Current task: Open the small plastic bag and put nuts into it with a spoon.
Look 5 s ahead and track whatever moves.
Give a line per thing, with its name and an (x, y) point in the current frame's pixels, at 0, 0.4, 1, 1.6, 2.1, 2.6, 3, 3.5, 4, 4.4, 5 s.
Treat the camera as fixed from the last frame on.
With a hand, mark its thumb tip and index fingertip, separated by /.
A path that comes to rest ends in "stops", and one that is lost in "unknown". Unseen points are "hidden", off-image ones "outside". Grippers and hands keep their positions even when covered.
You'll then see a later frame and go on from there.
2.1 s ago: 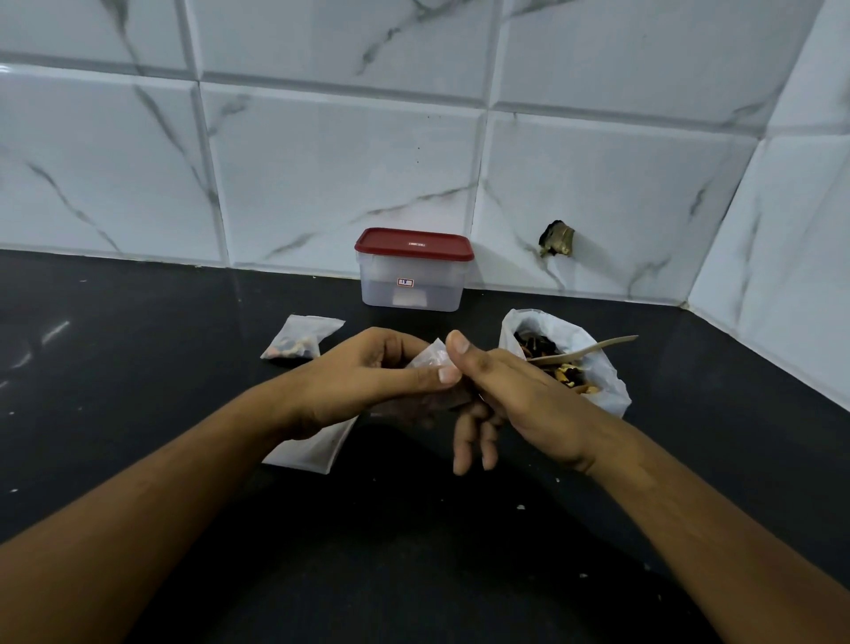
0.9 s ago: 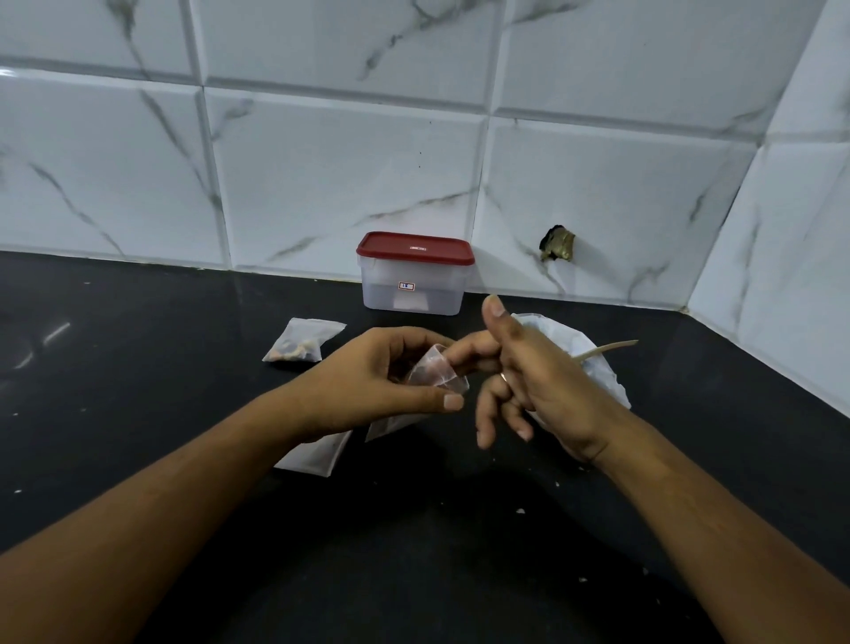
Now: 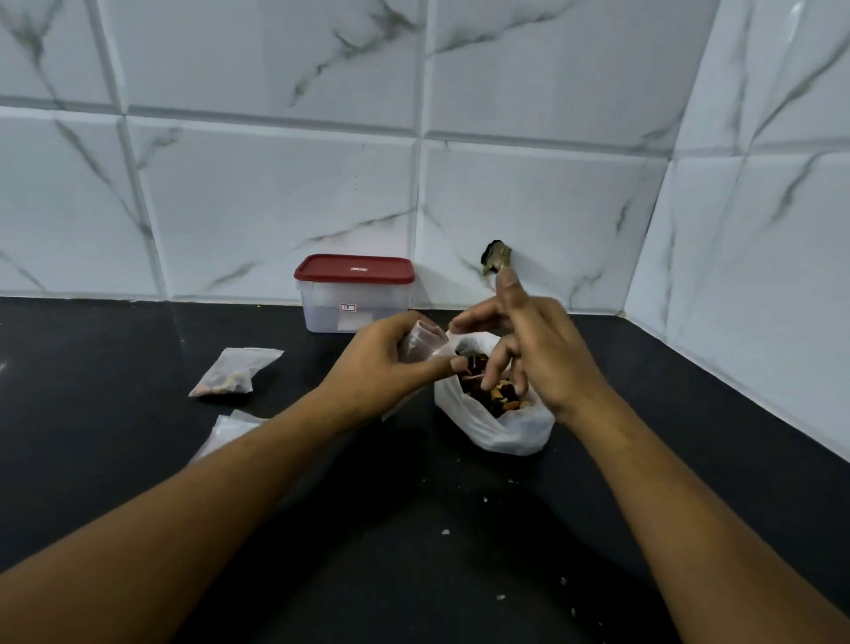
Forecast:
small clear zip bag: (417, 356) (419, 374) (432, 383) (436, 388) (436, 387) (436, 387) (435, 386) (431, 383) (426, 381) (423, 380) (419, 374)
wooden spoon: (510, 368) (510, 368) (513, 339) (528, 360) (512, 352) (507, 366) (506, 367) (520, 355) (489, 345) (451, 354) (484, 334)
left hand: (466, 362)/(444, 345) (455, 390)/(437, 348) (469, 395)/(452, 354) (477, 403)/(459, 367) (477, 402)/(461, 365) (476, 402)/(460, 366) (475, 400)/(459, 365) (470, 396)/(454, 362) (466, 393)/(445, 362) (458, 391)/(442, 361) (451, 383)/(435, 348)
right hand: (503, 271)/(460, 321) (547, 323)/(580, 329) (517, 321)/(511, 331) (535, 323)/(523, 350) (517, 325)/(511, 344) (514, 349)/(505, 365) (513, 350)/(504, 369) (536, 337)/(525, 347) (500, 324)/(491, 340) (443, 362)/(432, 361) (497, 318)/(490, 328)

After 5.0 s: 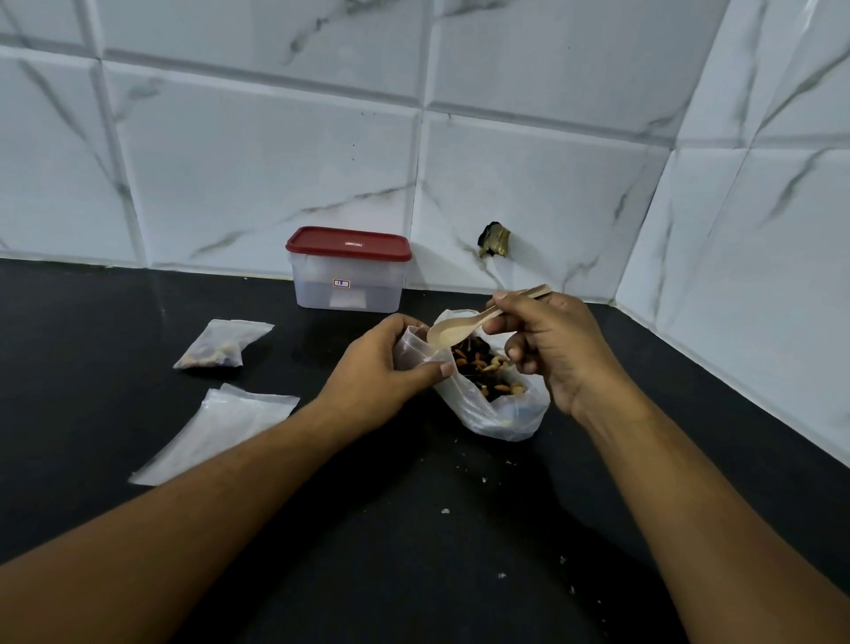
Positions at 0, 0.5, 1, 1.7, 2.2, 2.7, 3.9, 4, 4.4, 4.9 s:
wooden spoon: (489, 313) (524, 327) (500, 343) (506, 343) (527, 327) (536, 330) (463, 317) (477, 309) (518, 306) (517, 343)
right hand: (499, 299)/(491, 309) (520, 308)/(523, 328) (504, 331)/(500, 343) (512, 332)/(504, 339) (544, 314)/(533, 322) (550, 319)/(541, 326) (466, 309)/(460, 311) (485, 295)/(481, 303) (532, 292)/(524, 300) (526, 321)/(516, 334)

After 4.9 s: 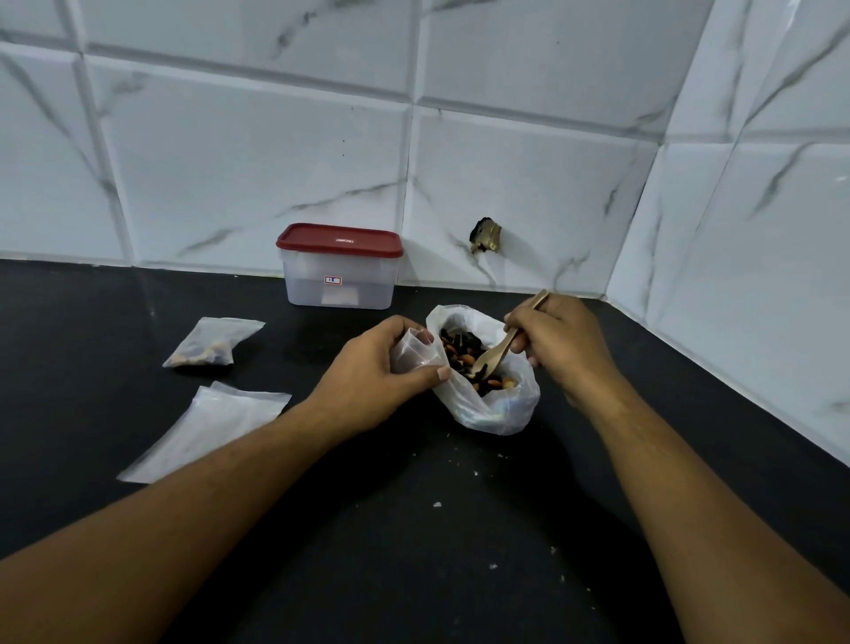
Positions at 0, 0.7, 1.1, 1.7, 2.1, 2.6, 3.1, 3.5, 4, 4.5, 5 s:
small clear zip bag: (413, 355) (411, 354) (411, 353) (412, 353) (411, 352) (407, 349) (400, 344) (397, 348) (399, 349) (380, 341) (350, 333)
wooden spoon: (509, 337) (498, 343) (487, 339) (505, 328) (482, 314) (449, 318) (461, 302) (506, 305) (513, 352) (502, 352) (502, 352)
left hand: (446, 367)/(434, 334) (446, 366)/(433, 333) (446, 365)/(434, 333) (446, 366)/(435, 332) (443, 362)/(430, 329) (436, 361)/(424, 327) (435, 352)/(415, 315) (434, 350)/(419, 317) (436, 347)/(418, 315) (427, 306)/(394, 287) (316, 225)/(378, 295)
right hand: (517, 316)/(507, 329) (504, 326)/(500, 338) (491, 324)/(486, 338) (515, 320)/(510, 325) (495, 300)/(486, 310) (452, 324)/(441, 315) (472, 297)/(464, 297) (516, 295)/(512, 301) (511, 337)/(527, 353) (489, 284)/(506, 267) (350, 359)/(362, 351)

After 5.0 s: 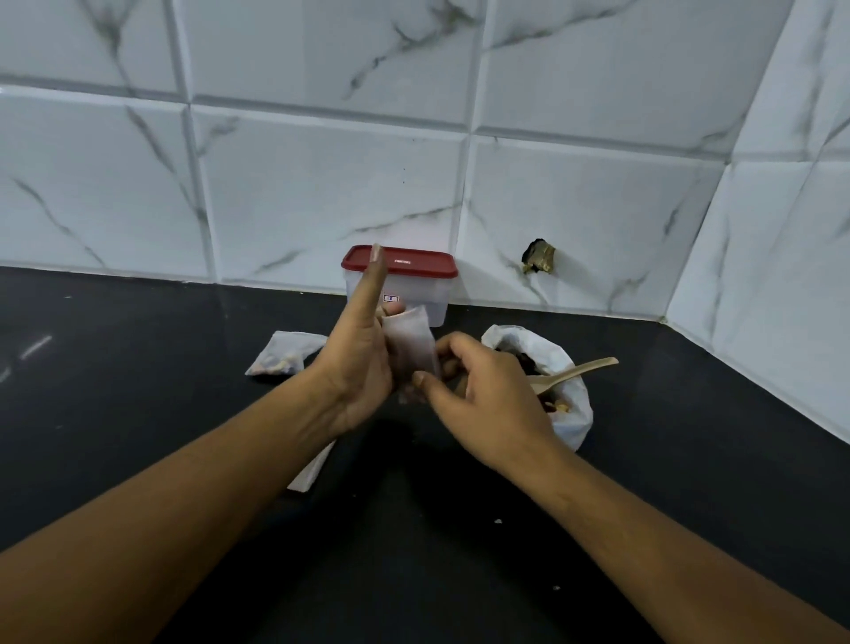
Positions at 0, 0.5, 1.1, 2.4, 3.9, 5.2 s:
small clear zip bag: (412, 349) (428, 369) (424, 386) (413, 392) (428, 396) (438, 394)
left hand: (387, 251)/(437, 314) (406, 343)/(415, 345) (402, 348)/(410, 345) (413, 359)/(418, 349) (416, 358)/(420, 355) (419, 352)/(422, 354)
right hand: (412, 374)/(422, 367) (439, 347)/(440, 338) (445, 357)/(447, 352) (445, 364)/(444, 359) (438, 363)/(437, 358) (432, 358)/(436, 346)

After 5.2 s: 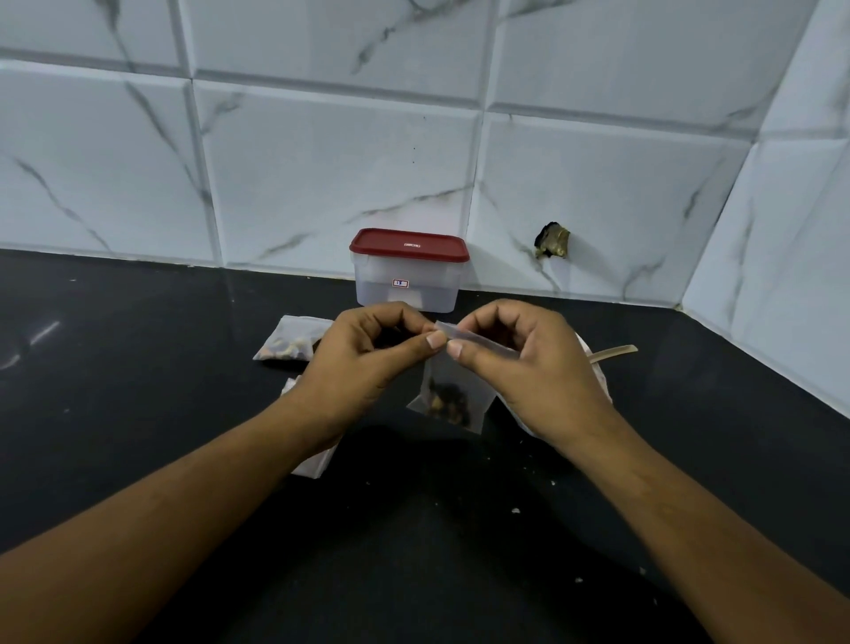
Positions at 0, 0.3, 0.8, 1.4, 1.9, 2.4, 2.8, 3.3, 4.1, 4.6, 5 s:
small clear zip bag: (457, 381) (450, 375) (442, 346) (419, 321) (304, 314) (306, 334) stops
small clear zip bag: (316, 462) (316, 462) (316, 462) (316, 462) (316, 462) (316, 462) (316, 462) (273, 438) (412, 363) (429, 362) (429, 345)
left hand: (437, 337)/(439, 340) (438, 341)/(443, 335) (408, 305)/(406, 315) (399, 319)/(397, 312) (295, 314)/(294, 308) (293, 323)/(305, 319) (348, 360)/(348, 358) (329, 397)/(331, 388) (403, 341)/(394, 320) (424, 340)/(427, 342) (429, 343)/(418, 327)
right hand: (449, 343)/(454, 332) (452, 346)/(451, 343) (471, 326)/(477, 323) (484, 321)/(489, 303) (432, 366)/(430, 356) (399, 406)/(396, 398) (394, 411)/(388, 401) (397, 414)/(394, 406) (448, 350)/(454, 342) (444, 371)/(445, 356) (422, 372)/(441, 339)

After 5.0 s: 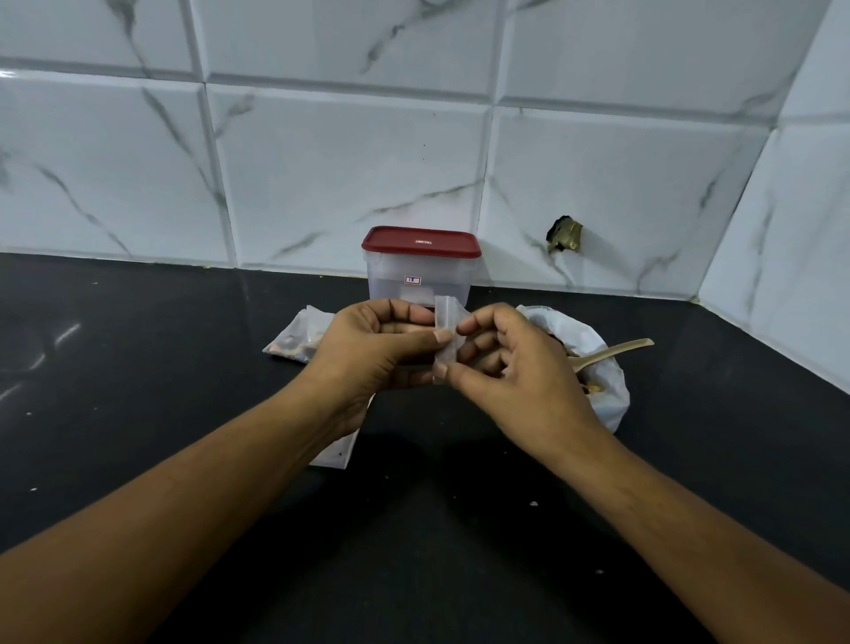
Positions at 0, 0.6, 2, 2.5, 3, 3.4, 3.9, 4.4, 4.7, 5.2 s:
small clear zip bag: (452, 339) (445, 358) (460, 361) (464, 370) (478, 387) (483, 366) (462, 375) (436, 356) (433, 365) (437, 375)
left hand: (444, 339)/(434, 324) (455, 343)/(445, 326) (447, 344)/(450, 336) (474, 358)/(474, 350) (482, 367)/(484, 353) (471, 413)/(477, 297) (472, 403)/(471, 334) (462, 387)/(448, 344) (460, 407)/(464, 360) (468, 431)/(476, 380)
right hand: (438, 367)/(456, 335) (450, 360)/(441, 341) (489, 342)/(488, 340) (460, 360)/(465, 344) (467, 359)/(464, 347) (487, 364)/(477, 344) (474, 365)/(473, 351) (469, 357)/(455, 347) (449, 357)/(445, 397) (437, 367)/(425, 394)

